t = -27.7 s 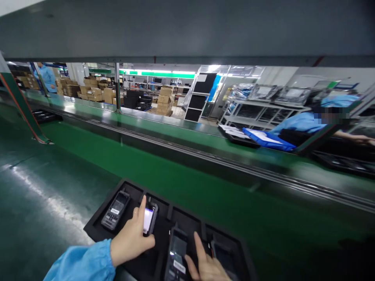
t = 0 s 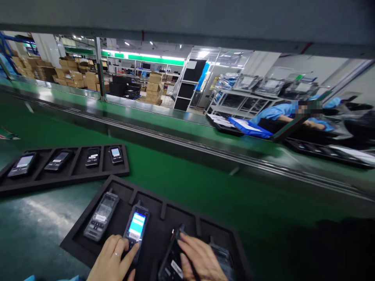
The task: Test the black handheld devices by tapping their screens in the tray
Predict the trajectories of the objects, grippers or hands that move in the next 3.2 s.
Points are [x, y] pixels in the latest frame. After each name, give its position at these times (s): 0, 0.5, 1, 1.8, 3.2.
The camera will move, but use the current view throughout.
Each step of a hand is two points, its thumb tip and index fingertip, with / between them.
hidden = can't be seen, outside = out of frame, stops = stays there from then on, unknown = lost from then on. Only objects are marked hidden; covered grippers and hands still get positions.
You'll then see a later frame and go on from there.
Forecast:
black handheld device with dark screen: [175, 259] [183, 250] stops
left hand: [124, 261]/[137, 244] [125, 259]/[138, 243] [122, 257]/[133, 233] [122, 254]/[131, 233] [131, 244]/[130, 202]
right hand: [188, 252]/[179, 238] [153, 230]/[146, 216] [147, 232]/[141, 217] [145, 237]/[139, 226] [148, 236]/[141, 222]

